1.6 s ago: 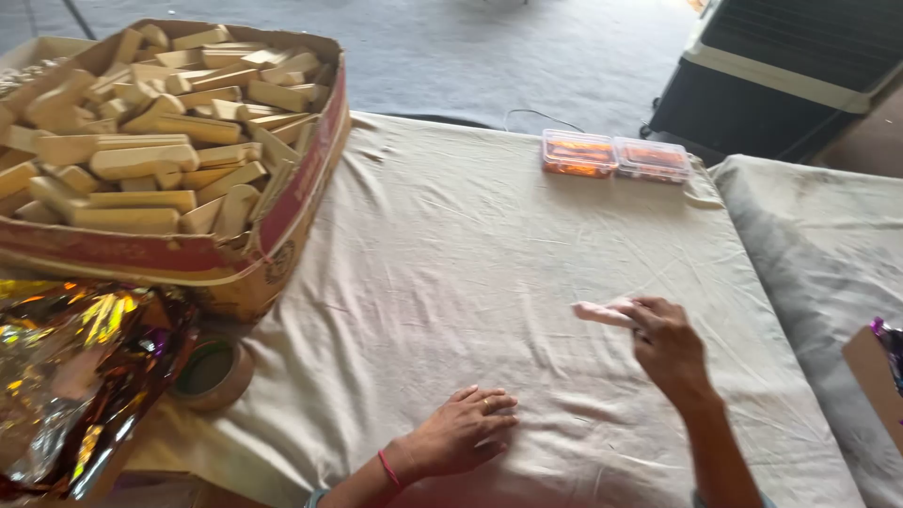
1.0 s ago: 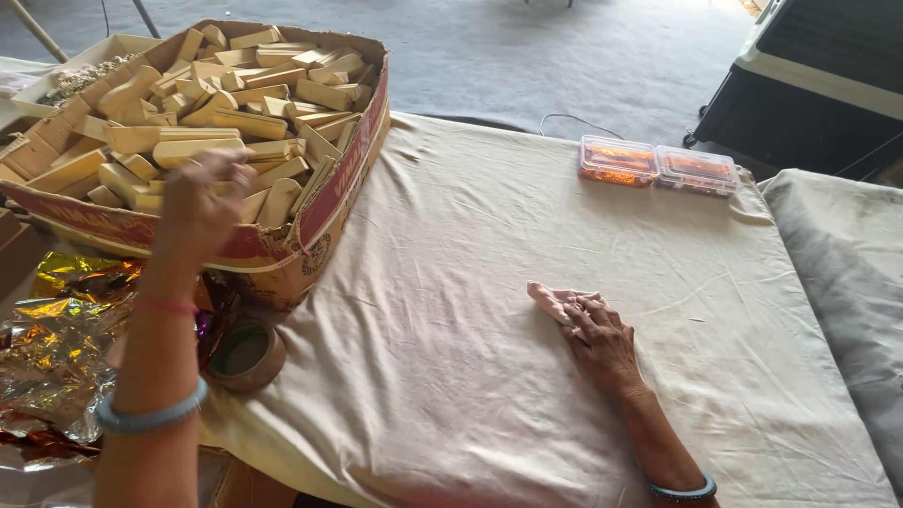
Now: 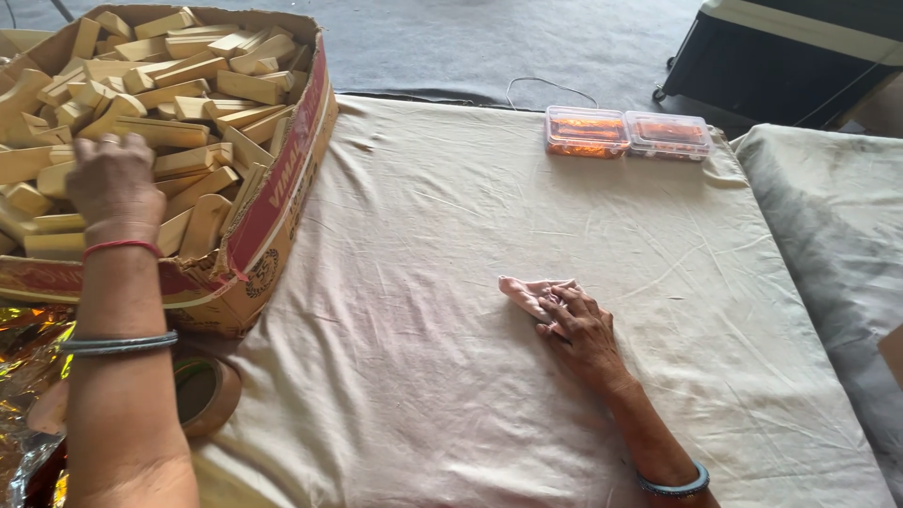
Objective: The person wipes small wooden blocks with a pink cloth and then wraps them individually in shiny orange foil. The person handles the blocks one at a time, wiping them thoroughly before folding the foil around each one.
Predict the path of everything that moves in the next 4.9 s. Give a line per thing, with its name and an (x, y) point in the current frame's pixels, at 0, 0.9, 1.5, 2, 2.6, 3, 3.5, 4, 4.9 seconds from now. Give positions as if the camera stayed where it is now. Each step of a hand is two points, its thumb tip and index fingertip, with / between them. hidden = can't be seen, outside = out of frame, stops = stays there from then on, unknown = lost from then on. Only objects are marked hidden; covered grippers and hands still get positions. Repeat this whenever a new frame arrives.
pink cloth: (531, 294) (624, 279) (515, 303) (521, 306) (507, 312) (538, 284) (514, 297) (520, 291) (517, 302)
small wooden block: (90, 174) (528, 314) (508, 327) (511, 328) (531, 319) (525, 309) (541, 302) (524, 316) (513, 315)
left hand: (136, 179)/(128, 155) (513, 308)/(501, 277) (505, 339)/(490, 279) (501, 347)/(486, 277) (504, 337)/(485, 278) (515, 337)/(499, 289) (509, 327)/(506, 314) (516, 331)/(507, 327) (496, 332)/(492, 310)
right hand: (539, 330)/(543, 300) (637, 289)/(634, 280) (527, 334)/(516, 309) (540, 331)/(533, 303) (516, 347)/(498, 313) (557, 308)/(552, 284) (522, 326)/(510, 302) (538, 322)/(519, 288) (526, 332)/(506, 311)

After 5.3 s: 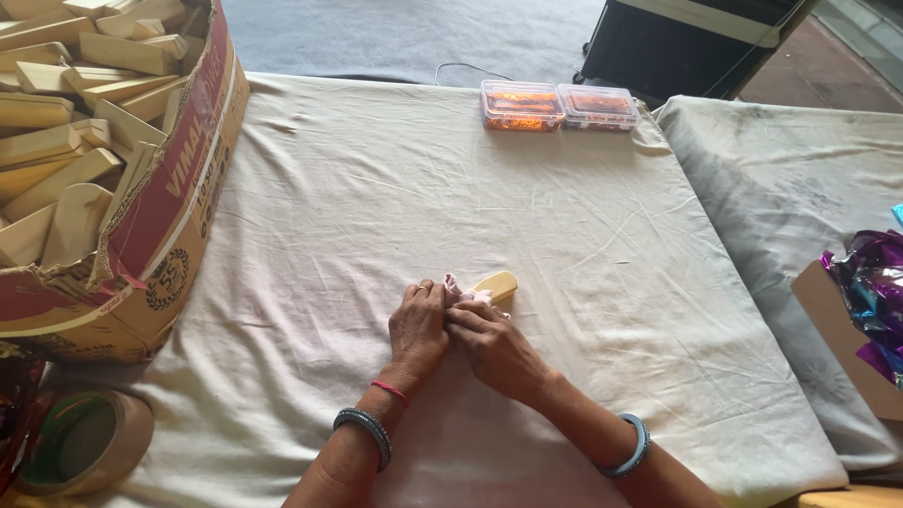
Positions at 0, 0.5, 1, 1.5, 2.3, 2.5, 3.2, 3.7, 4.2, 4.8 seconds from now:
pink cloth: (463, 294) (481, 275) (472, 273) (470, 267) (486, 256) (497, 261) (492, 252) (492, 271) (501, 309) (500, 282)
small wooden block: (487, 291) (477, 292) (464, 294) (490, 269) (481, 281) (491, 286) (487, 286) (486, 294) (490, 271) (493, 293)
left hand: (450, 319)/(444, 299) (461, 294)/(462, 283) (465, 308)/(467, 288) (461, 268)/(479, 265) (460, 267)/(481, 269) (474, 265)/(499, 277) (477, 273)/(494, 272) (480, 275)/(489, 282) (472, 262)/(501, 266) (487, 267)/(520, 273)
right hand: (467, 333)/(450, 317) (503, 301)/(493, 273) (491, 301)/(478, 273) (496, 298)/(488, 269) (514, 280)/(501, 249) (521, 279)/(510, 256) (520, 272)/(507, 244) (513, 285)/(499, 255) (505, 286)/(508, 285) (511, 285)/(503, 262)

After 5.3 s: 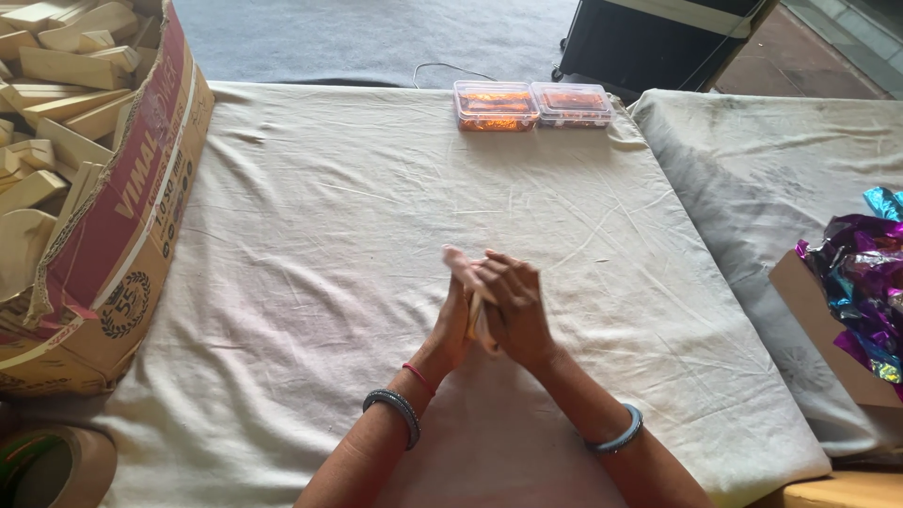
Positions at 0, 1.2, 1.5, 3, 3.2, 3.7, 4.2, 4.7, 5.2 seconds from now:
pink cloth: (474, 286) (465, 301) (497, 293) (441, 306) (425, 313) (462, 273) (484, 271) (509, 286) (487, 270)
small wooden block: (471, 299) (466, 257) (449, 274) (439, 285) (432, 287) (467, 278) (478, 300) (470, 283) (476, 310)
left hand: (455, 263)/(498, 269) (427, 261)/(459, 243) (455, 269)/(454, 254) (407, 260)/(446, 241) (415, 261)/(436, 248) (454, 274)/(472, 265) (474, 276)/(485, 262) (440, 259)/(473, 246) (478, 283)/(492, 271)
right hand: (488, 291)/(475, 265) (459, 311)/(454, 281) (514, 262)/(507, 259) (459, 322)/(445, 292) (443, 340)/(428, 308) (482, 292)/(476, 259) (498, 272)/(493, 247) (528, 270)/(523, 257) (498, 271)/(501, 243)

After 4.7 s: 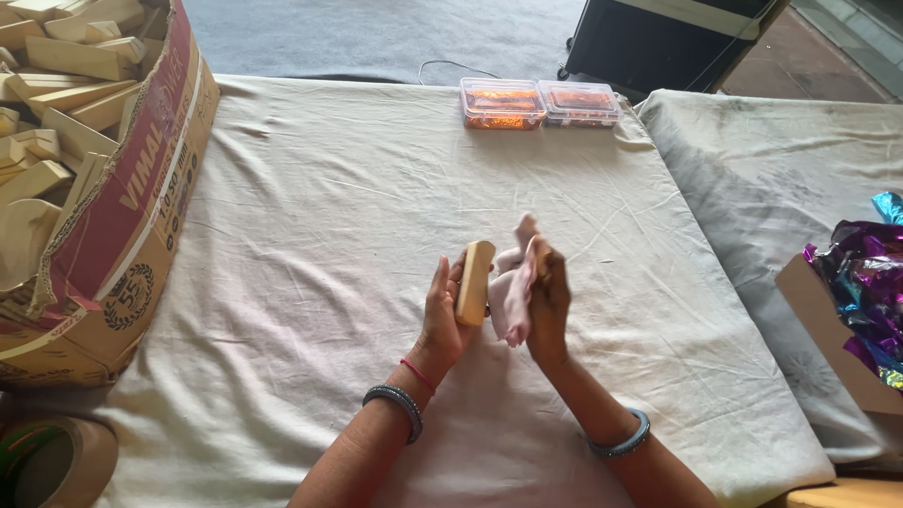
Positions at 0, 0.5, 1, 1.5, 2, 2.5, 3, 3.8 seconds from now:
pink cloth: (514, 286) (492, 269) (444, 293) (486, 288) (528, 268) (522, 281) (545, 274) (488, 263)
small wooden block: (474, 282) (480, 310) (462, 262) (474, 295) (501, 298) (502, 298) (469, 291) (479, 305)
left hand: (444, 258)/(477, 245) (482, 282)/(497, 271) (416, 253)/(470, 246) (456, 270)/(487, 268) (510, 309)/(501, 266) (508, 311)/(498, 252) (451, 257)/(480, 255) (472, 273)/(492, 270)
right hand: (533, 271)/(528, 257) (502, 271)/(507, 243) (451, 327)/(438, 287) (485, 289)/(491, 262) (528, 257)/(523, 254) (528, 260)/(517, 256) (568, 243)/(548, 235) (493, 275)/(503, 239)

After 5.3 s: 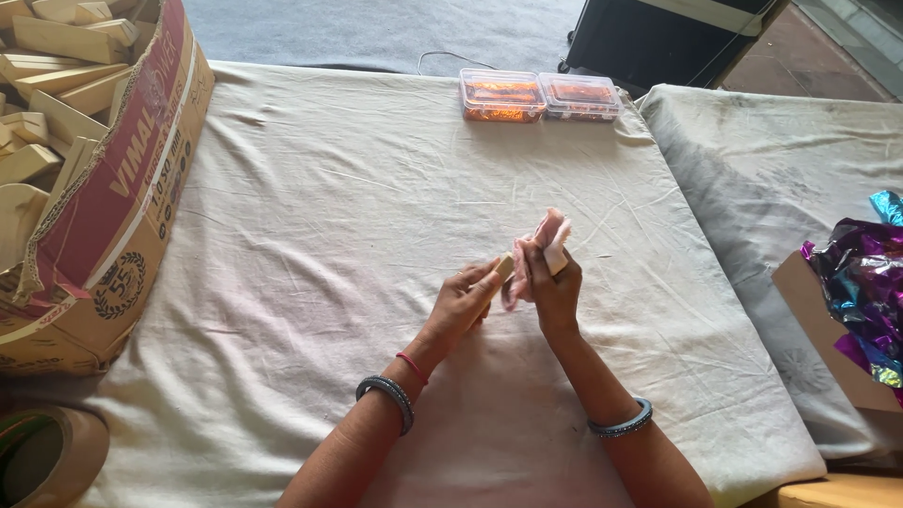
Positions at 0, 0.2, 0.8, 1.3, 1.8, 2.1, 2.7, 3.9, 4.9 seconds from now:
pink cloth: (540, 254) (496, 258) (451, 316) (477, 293) (473, 299) (487, 283) (505, 268) (463, 311) (486, 285)
small wooden block: (494, 281) (469, 286) (456, 254) (453, 247) (482, 265) (475, 279) (485, 280) (482, 259) (471, 269)
left hand: (495, 270)/(506, 264) (467, 258)/(488, 269) (448, 248)/(453, 230) (436, 241)/(461, 233) (447, 247)/(483, 259) (449, 252)/(486, 258) (467, 256)/(492, 264) (444, 250)/(475, 253) (453, 250)/(482, 260)
right hand: (527, 249)/(522, 250) (484, 274)/(492, 246) (450, 305)/(450, 270) (471, 294)/(474, 282) (460, 303)/(461, 265) (493, 273)/(490, 240) (505, 265)/(498, 245) (464, 306)/(456, 269) (472, 289)/(489, 254)

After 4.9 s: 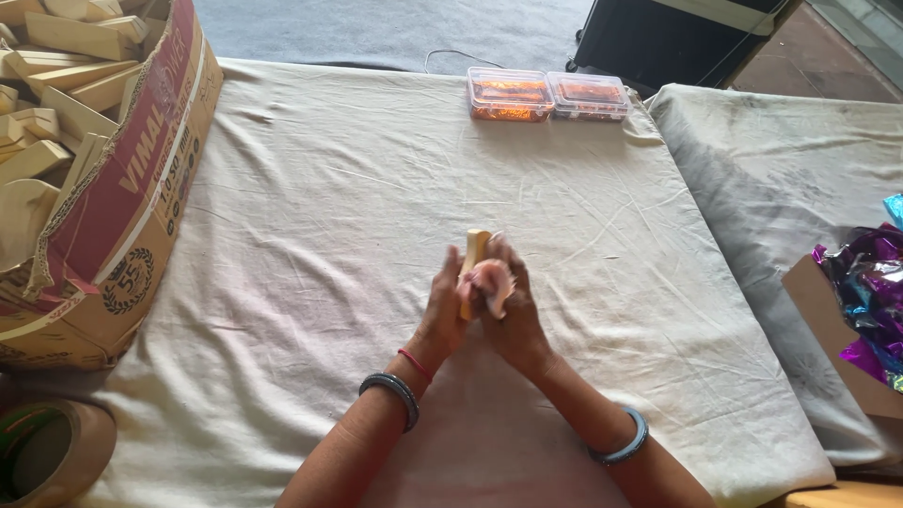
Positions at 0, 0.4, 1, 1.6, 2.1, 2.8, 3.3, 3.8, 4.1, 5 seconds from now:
pink cloth: (488, 284) (470, 308) (477, 285) (435, 342) (435, 345) (468, 294) (473, 297) (471, 287) (494, 277) (428, 328)
small wooden block: (473, 268) (435, 260) (470, 278) (455, 231) (529, 244) stops
small wooden block: (32, 162) (32, 162) (32, 162) hidden hidden hidden (24, 166) (129, 109) (422, 258) (462, 279)
left hand: (455, 249)/(484, 259) (422, 240)/(447, 248) (462, 257)/(485, 263) (463, 249)/(453, 220) (513, 250)/(533, 226) (51, 143)/(33, 104) (69, 165)/(41, 141) (72, 120)/(85, 127) (387, 257)/(385, 259) (433, 301)/(428, 280)
right hand: (474, 288)/(491, 252) (449, 321)/(450, 297) (486, 284)/(473, 270) (440, 340)/(437, 328) (441, 346)/(448, 338) (474, 327)/(465, 279) (476, 322)/(465, 282) (478, 315)/(474, 268) (483, 276)/(493, 250) (434, 331)/(425, 291)

